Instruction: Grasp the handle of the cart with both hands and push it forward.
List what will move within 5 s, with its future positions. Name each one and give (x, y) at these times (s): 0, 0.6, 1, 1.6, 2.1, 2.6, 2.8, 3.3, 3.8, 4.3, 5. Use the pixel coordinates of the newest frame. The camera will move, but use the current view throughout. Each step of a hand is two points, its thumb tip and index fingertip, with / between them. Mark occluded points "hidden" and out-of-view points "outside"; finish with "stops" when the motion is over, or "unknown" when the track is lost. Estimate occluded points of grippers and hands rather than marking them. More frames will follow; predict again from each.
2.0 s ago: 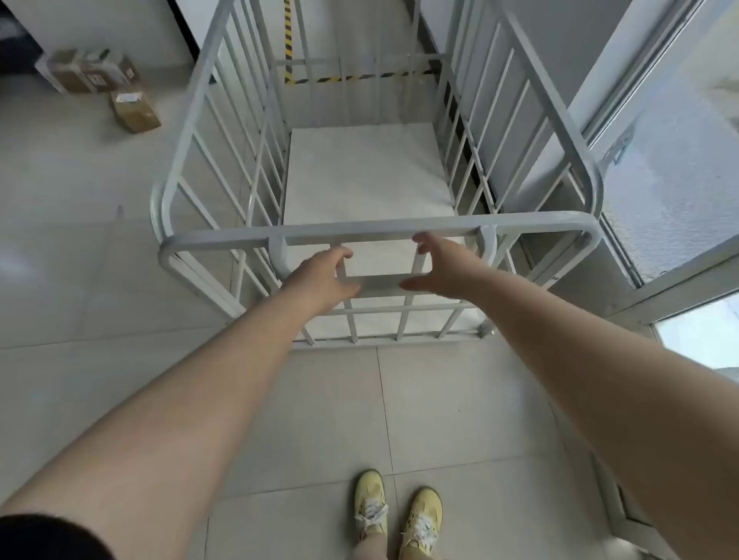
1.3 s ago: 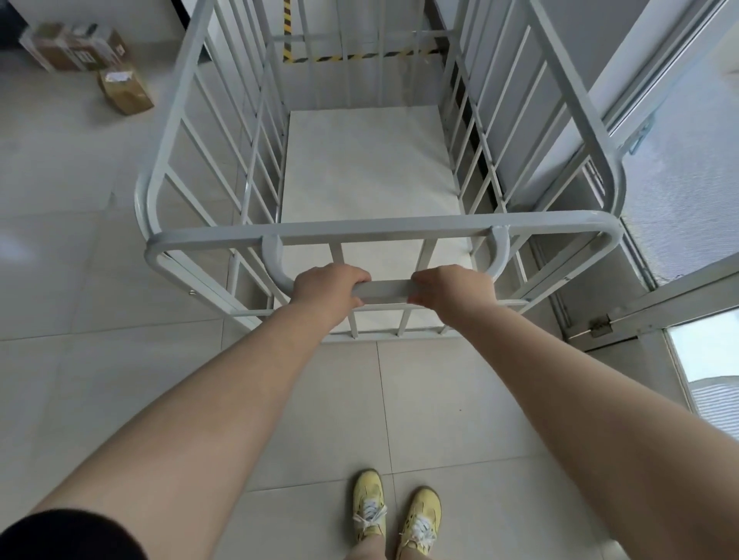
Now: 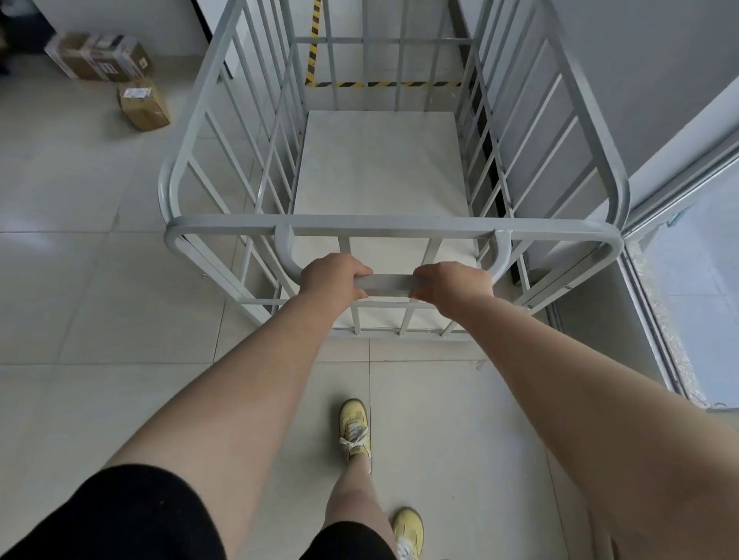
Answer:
gray metal cage cart: (383, 180) (354, 84) (355, 43) outside outside outside outside outside outside outside outside
left hand: (361, 291)/(361, 289) (339, 178)/(346, 166) (336, 131)/(340, 128) (343, 71)/(344, 71) (341, 21)/(342, 26) outside outside outside outside outside outside
right hand: (414, 282)/(423, 289) (381, 183)/(393, 186) (373, 136)/(383, 139) (378, 76)/(383, 82) (372, 30)/(380, 36) (375, 0)/(381, 3) outside outside outside outside outside

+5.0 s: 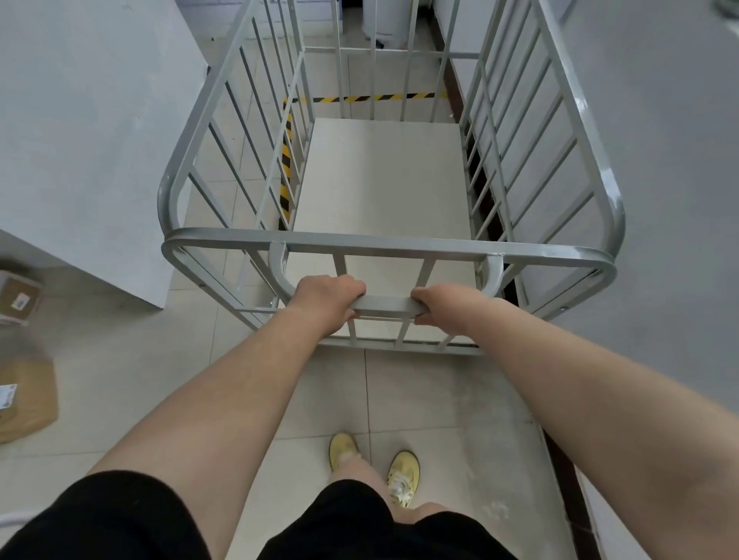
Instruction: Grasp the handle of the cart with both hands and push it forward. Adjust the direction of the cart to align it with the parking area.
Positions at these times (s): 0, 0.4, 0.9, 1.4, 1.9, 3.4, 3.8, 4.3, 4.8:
gray metal cage cart: (383, 193) (365, 138) (354, 107) (346, 94) (340, 88) (377, 78) (371, 71) (319, 58) (245, 57)
left hand: (358, 304)/(357, 291) (360, 241)/(359, 232) (339, 197)/(340, 193) (327, 183)/(330, 177) (325, 185)/(295, 184) (368, 169)/(338, 171) (355, 163)/(326, 164) (281, 109)/(275, 100) (191, 120)/(193, 108)
right hand: (415, 316)/(422, 308) (412, 252)/(417, 250) (394, 211)/(400, 209) (379, 198)/(384, 196) (373, 198)/(383, 195) (413, 182)/(418, 178) (401, 177)/(408, 173) (298, 120)/(315, 106) (209, 117)/(231, 105)

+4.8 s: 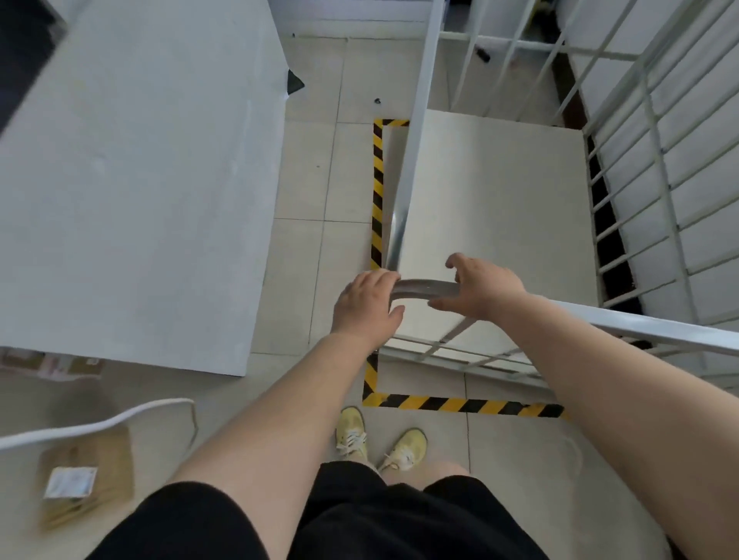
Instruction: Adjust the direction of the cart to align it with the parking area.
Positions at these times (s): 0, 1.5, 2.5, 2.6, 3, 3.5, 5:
gray metal cage cart: (499, 219) (425, 204) (476, 220) (475, 222) (470, 220) (472, 218) (466, 214)
left hand: (403, 300)/(398, 270) (434, 296)/(420, 301) (471, 308)/(479, 303) (455, 308)/(472, 296) (456, 297)/(447, 305) (398, 323)/(389, 320) (463, 316)/(452, 321)
right hand: (428, 297)/(447, 265) (449, 334)/(483, 335) (454, 333)/(484, 341) (446, 333)/(482, 334) (426, 268)/(460, 232) (417, 294)/(432, 292) (437, 268)/(445, 281)

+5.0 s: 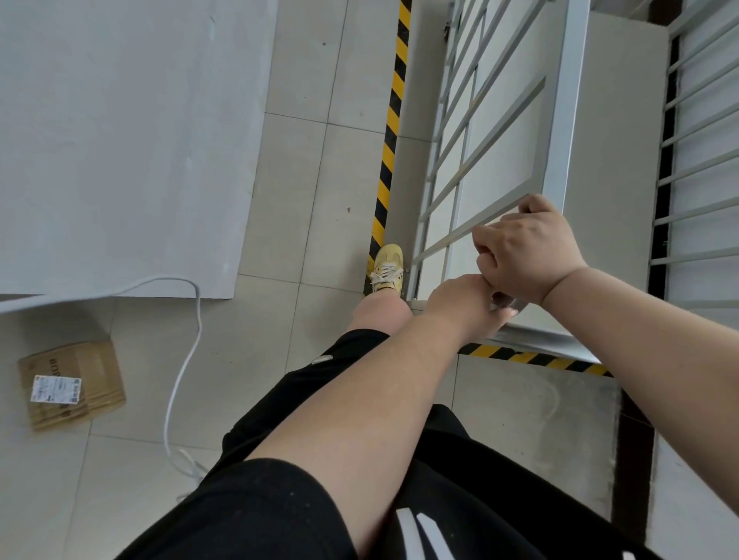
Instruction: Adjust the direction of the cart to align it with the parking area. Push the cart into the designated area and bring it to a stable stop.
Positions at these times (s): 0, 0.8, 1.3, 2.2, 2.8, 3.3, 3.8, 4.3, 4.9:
gray metal cage cart: (552, 162) (560, 143) (565, 150) (596, 172) (638, 205) (620, 184) (689, 171) outside outside
left hand: (512, 302)/(492, 301) (521, 302)/(497, 306) (519, 309)/(499, 309) (521, 304)/(508, 296) (501, 286)/(481, 281) (466, 269)/(450, 263) (589, 285)/(589, 242) outside outside
right hand: (494, 239)/(500, 256) (504, 235)/(509, 258) (503, 243)/(511, 268) (560, 287)/(580, 264) (582, 287)/(612, 336) (548, 274)/(579, 317) (573, 267)/(577, 277) outside outside

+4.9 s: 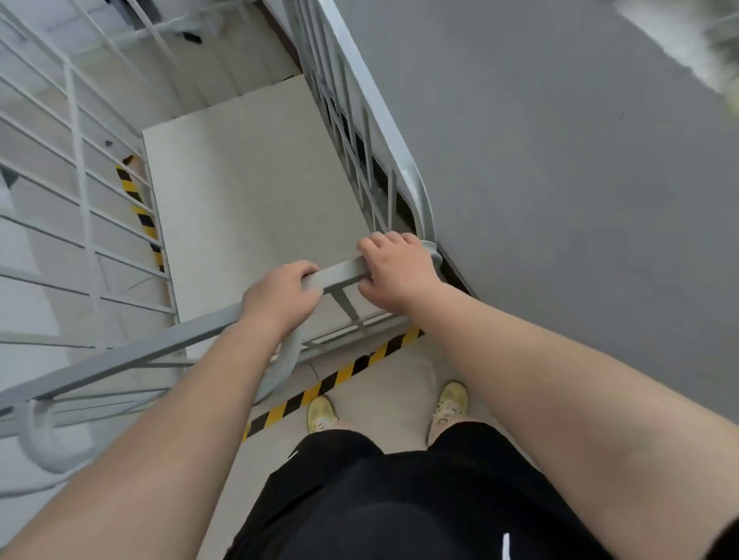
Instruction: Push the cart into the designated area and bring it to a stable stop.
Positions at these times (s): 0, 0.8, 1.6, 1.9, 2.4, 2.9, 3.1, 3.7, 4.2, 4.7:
gray metal cage cart: (256, 208) (311, 185) (297, 160) (297, 151) (289, 146) (287, 147) (292, 153) (295, 157) (294, 156) (293, 162)
left hand: (312, 282)/(322, 272) (343, 295)/(335, 286) (334, 292)/(329, 276) (338, 283)/(330, 266) (339, 287)/(330, 274) (339, 287)/(331, 273) (334, 286)/(331, 270) (322, 286)/(331, 261) stops
right hand: (357, 273)/(358, 249) (349, 278)/(347, 282) (346, 277)/(354, 276) (347, 263)/(348, 264) (350, 273)/(351, 273) (350, 274)/(353, 275) (350, 269)/(349, 271) (352, 269)/(347, 270) (354, 269)/(358, 270) (352, 269)/(351, 271)

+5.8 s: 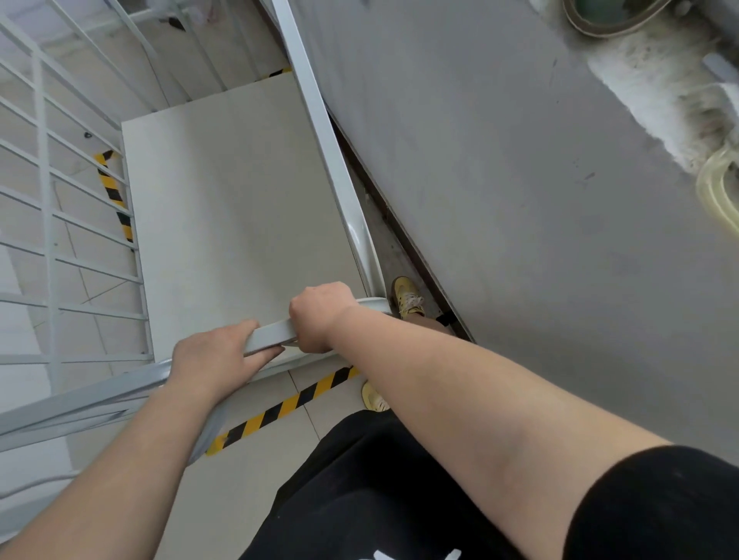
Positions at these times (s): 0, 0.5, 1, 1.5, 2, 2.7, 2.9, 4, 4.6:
gray metal cage cart: (240, 208) (232, 211) (237, 205) (221, 196) (203, 204) (161, 232) (112, 258) (36, 275) (35, 279)
left hand: (281, 337)/(256, 335) (287, 335)/(253, 333) (297, 330)/(266, 327) (297, 328)/(264, 325) (302, 312)/(268, 310) (217, 335)/(201, 312) (120, 371)/(107, 346) (42, 412)/(36, 398) (43, 413)/(35, 398)
right hand: (304, 322)/(305, 321) (301, 324)/(309, 321) (315, 321)/(315, 318) (312, 319)/(321, 319) (313, 308)/(324, 303) (334, 320)/(336, 312) (261, 341)/(264, 302) (159, 374)/(175, 356) (159, 377)/(163, 369)

